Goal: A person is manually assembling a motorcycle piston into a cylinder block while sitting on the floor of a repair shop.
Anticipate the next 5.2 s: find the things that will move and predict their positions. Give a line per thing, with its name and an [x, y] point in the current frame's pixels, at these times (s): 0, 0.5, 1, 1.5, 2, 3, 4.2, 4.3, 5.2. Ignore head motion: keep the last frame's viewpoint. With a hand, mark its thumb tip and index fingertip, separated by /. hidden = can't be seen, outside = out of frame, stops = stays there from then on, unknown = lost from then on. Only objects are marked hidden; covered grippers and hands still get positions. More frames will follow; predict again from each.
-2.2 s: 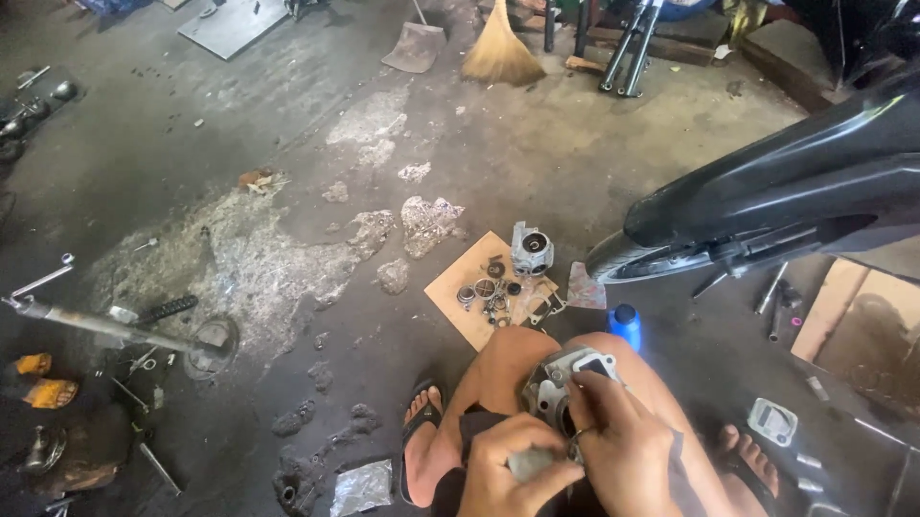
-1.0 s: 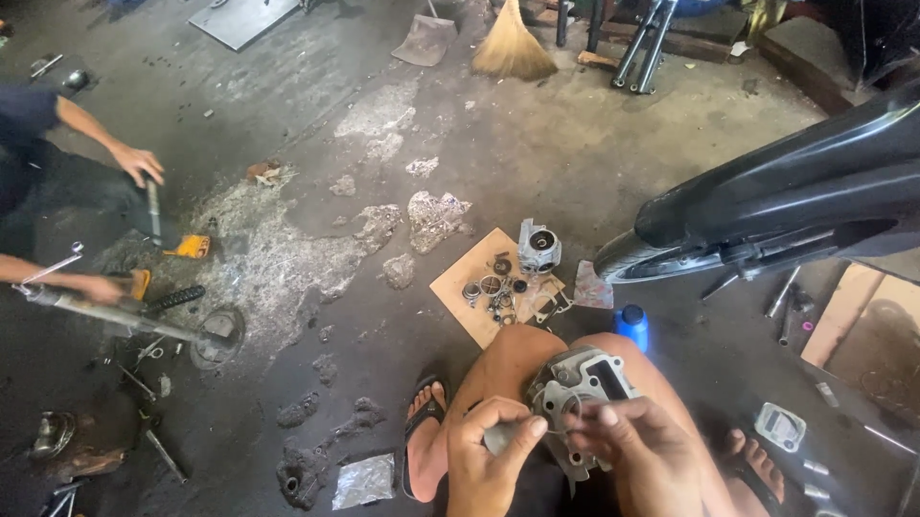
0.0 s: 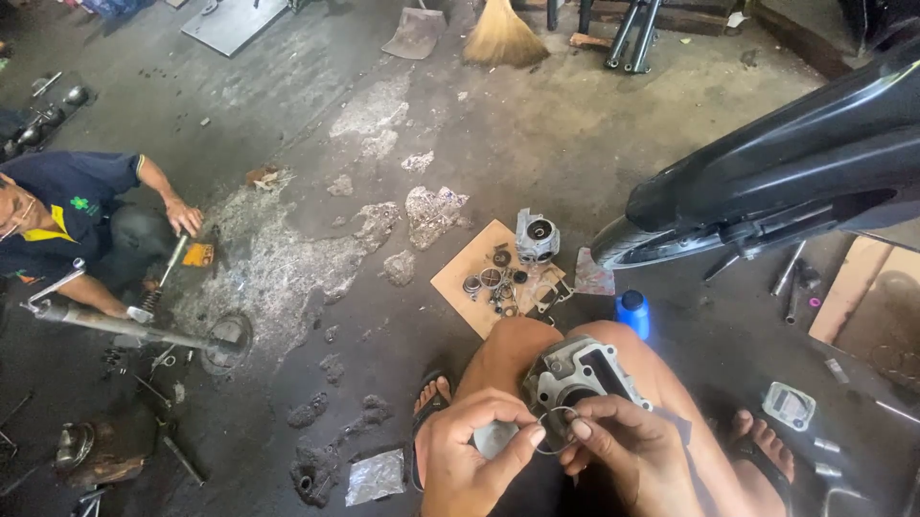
silver piston: [493, 438] [503, 434] [550, 409] [565, 423] [569, 423] [587, 408] [590, 404] [590, 402] [583, 411]
thin metal piston ring: [556, 429] [571, 428] [575, 421] [580, 413] [577, 413] [587, 403] [592, 400] [591, 398] [585, 408]
left hand: [535, 438]/[528, 432] [548, 436]/[541, 434] [562, 442]/[549, 369] [602, 451]/[574, 387] [605, 451]/[567, 415] [585, 451]/[569, 419] [593, 450]/[576, 428] [595, 447]/[575, 424] [585, 449]/[572, 427]
right hand: [580, 426]/[575, 418] [590, 432]/[588, 425] [652, 445]/[646, 427] [611, 456]/[604, 426] [609, 457]/[602, 430] [622, 447]/[616, 401] [619, 441]/[621, 417] [622, 439]/[619, 408] [605, 449]/[611, 418]

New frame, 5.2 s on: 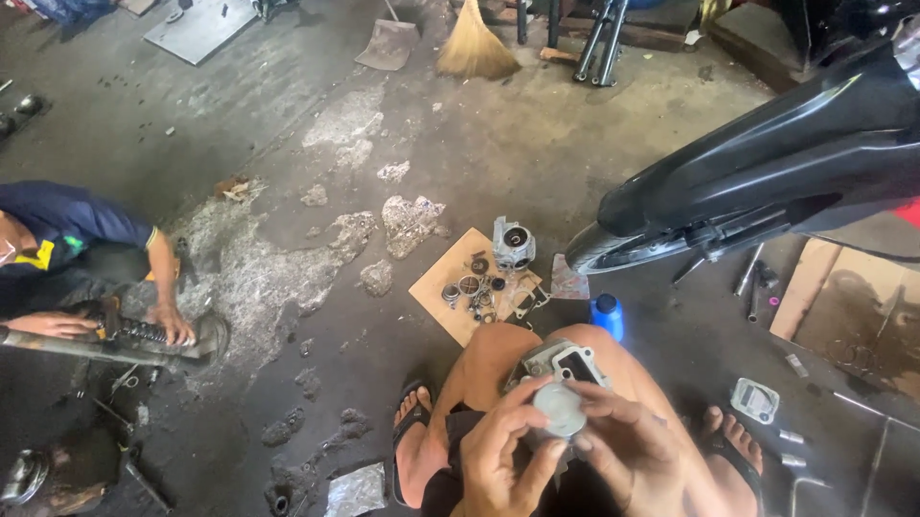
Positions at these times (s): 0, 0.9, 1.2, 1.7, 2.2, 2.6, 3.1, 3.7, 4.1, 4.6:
silver piston: [558, 411] [484, 463] [485, 463] [489, 468] [480, 470] [494, 460] [498, 455] [482, 449] [475, 509] [446, 496]
left hand: [559, 448]/[546, 427] [490, 490]/[471, 482] [489, 491]/[471, 488] [487, 494]/[466, 486] [481, 498]/[451, 462] [472, 468]/[464, 464] [471, 467]/[465, 454] [466, 456]/[470, 416] [515, 502]/[509, 494] [490, 486]/[485, 487]
right hand: [580, 447]/[586, 416] [508, 489]/[506, 455] [510, 488]/[510, 458] [515, 498]/[504, 451] [500, 507]/[493, 447] [515, 470]/[491, 428] [520, 469]/[504, 426] [513, 466]/[521, 412] [528, 433]/[514, 412] [531, 443]/[522, 432]

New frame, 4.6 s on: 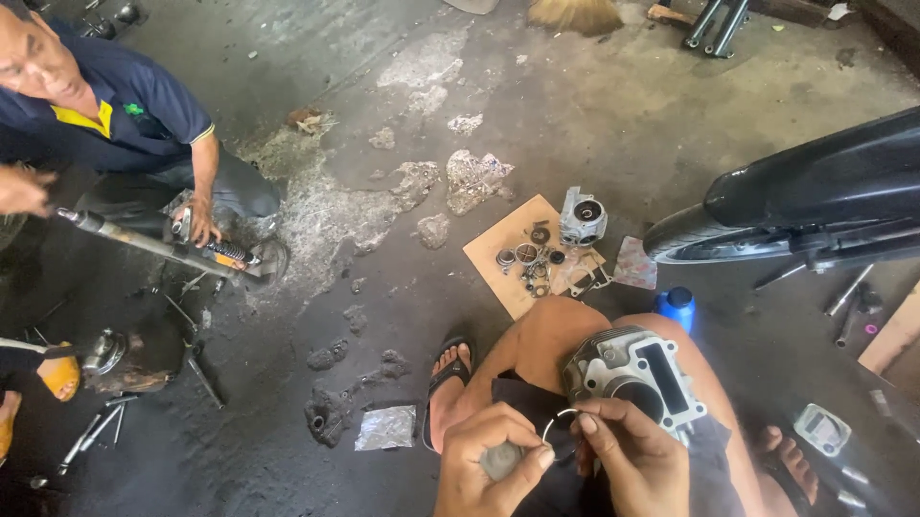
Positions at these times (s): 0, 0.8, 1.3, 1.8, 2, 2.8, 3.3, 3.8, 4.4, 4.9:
silver piston: [500, 460] [499, 452] [517, 433] [517, 437] [518, 442] [524, 442] [524, 439] [521, 442] stops
thin metal piston ring: [566, 431] [561, 435] [530, 430] [525, 426] [522, 433] [525, 439] [525, 435] [521, 439] [521, 442] hidden
left hand: [548, 460]/[541, 460] [543, 449]/[535, 449] [529, 469]/[514, 394] [533, 472]/[520, 436] [534, 474]/[515, 436] [539, 476]/[523, 442] [537, 477]/[520, 444] [538, 478]/[517, 454] [524, 476]/[516, 461] [527, 474]/[511, 465]
right hand: [587, 424]/[579, 411] [584, 436]/[579, 426] [551, 463]/[545, 442] [544, 471]/[538, 439] [542, 475]/[540, 450] [544, 475]/[541, 444] [545, 475]/[539, 450] [535, 472]/[540, 455] [536, 477]/[541, 464] [539, 478]/[539, 437]

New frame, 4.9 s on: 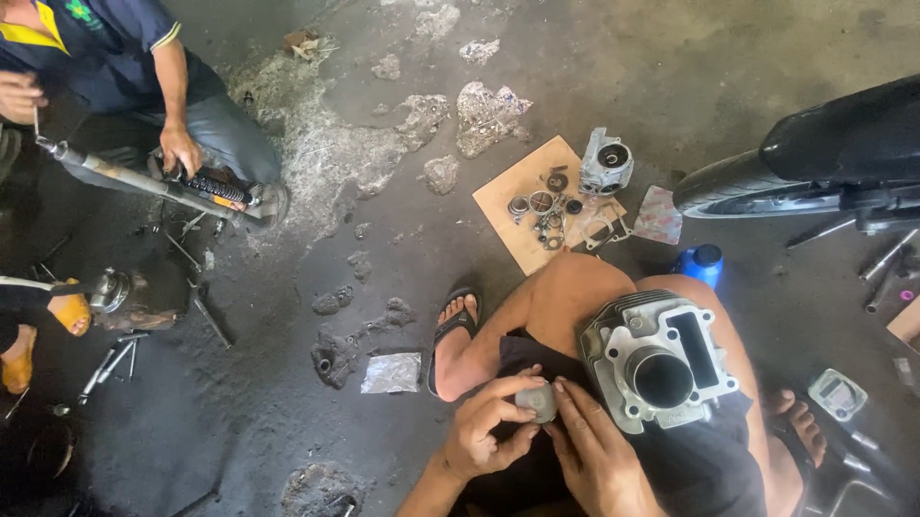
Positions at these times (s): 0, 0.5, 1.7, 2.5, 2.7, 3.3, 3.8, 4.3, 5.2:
silver piston: [536, 402] [536, 400] [590, 381] [687, 394] [720, 402] [696, 395] [674, 383] [675, 372] [658, 370]
left hand: [542, 428]/[526, 419] [531, 421]/[518, 414] [583, 424]/[573, 351] [680, 439]/[694, 376] [692, 444]/[691, 367] [672, 420]/[690, 379] [681, 420]/[691, 384] [680, 415]/[674, 341] [651, 408]/[653, 314]
right hand: [553, 431]/[556, 391] [551, 428]/[554, 391] [692, 436]/[752, 381] [664, 431]/[702, 347] [719, 405]/[755, 314] [735, 357]/[699, 329] [674, 404]/[674, 354] [663, 410]/[680, 342] [657, 415]/[667, 345]

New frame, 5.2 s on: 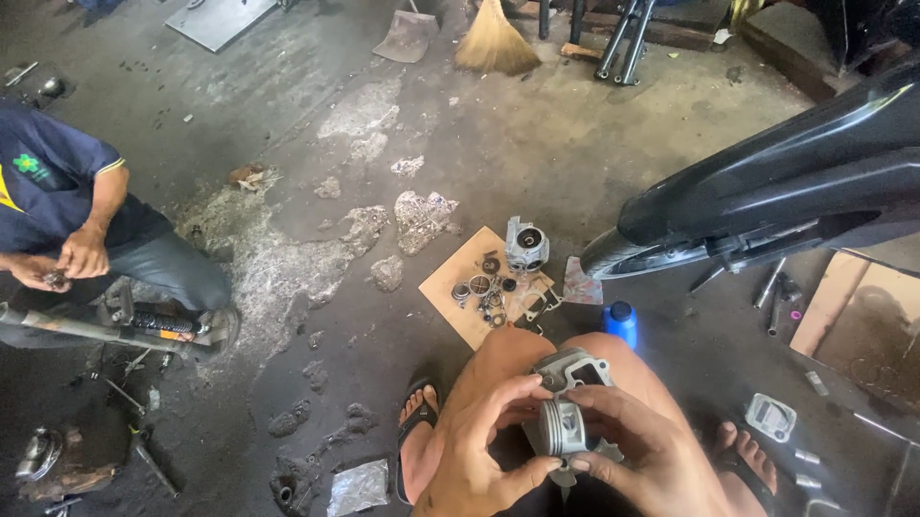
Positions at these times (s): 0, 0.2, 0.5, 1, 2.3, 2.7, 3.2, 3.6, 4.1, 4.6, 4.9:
left hand: [552, 462]/[536, 381] [551, 460]/[541, 384] [551, 461]/[535, 380] [557, 451]/[530, 367] [551, 452]/[518, 358] [553, 452]/[514, 355] [552, 455]/[515, 355] [549, 459]/[503, 353] [543, 457]/[508, 369] [552, 469]/[528, 382] [556, 468]/[556, 417]
right hand: [578, 471]/[572, 405] [578, 466]/[572, 400] [577, 467]/[571, 399] [578, 462]/[570, 406] [581, 465]/[571, 398] [580, 465]/[572, 398] [579, 467]/[570, 402] [581, 448]/[573, 407] [576, 415]/[562, 419] [581, 415]/[567, 420] [589, 418]/[569, 428]

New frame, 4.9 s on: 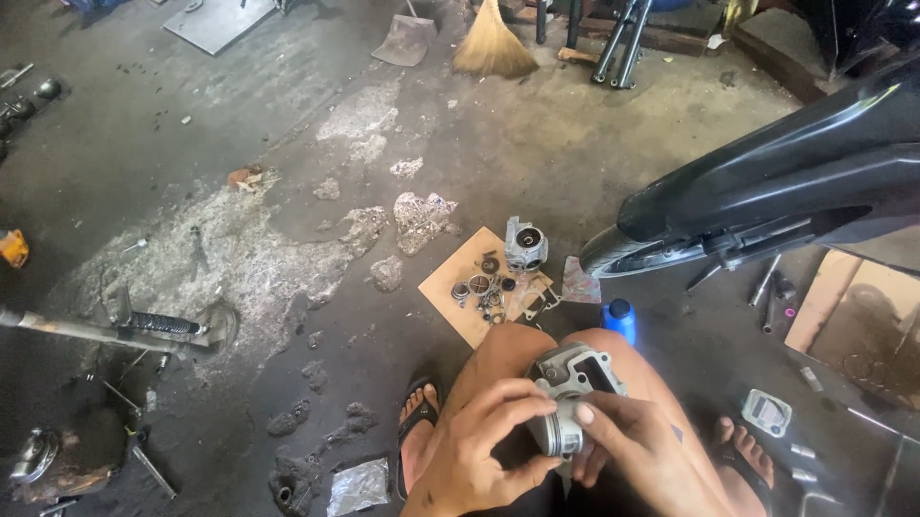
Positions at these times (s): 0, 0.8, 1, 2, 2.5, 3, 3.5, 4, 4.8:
silver piston: [561, 428] [610, 323] [583, 319] [627, 347] [825, 342] [824, 343] [621, 448] [614, 438] [617, 439]
finned metal cylinder block: [576, 395] [580, 417] [580, 408] [575, 423] [609, 362] [619, 347] [575, 432] stops
left hand: [553, 460]/[553, 409] [606, 487]/[510, 390] [607, 458]/[522, 375] [616, 475]/[513, 395] [597, 391]/[547, 389] [601, 398]/[610, 359] [523, 492]/[595, 373] [526, 481]/[597, 369] [534, 476]/[604, 366]
right hand: [585, 413]/[565, 424] [623, 345]/[624, 312] [598, 337]/[594, 306] [641, 365]/[637, 338] [863, 378]/[847, 300] [844, 395]/[862, 318] [628, 481]/[648, 433] [625, 482]/[636, 421] [625, 472]/[635, 416]

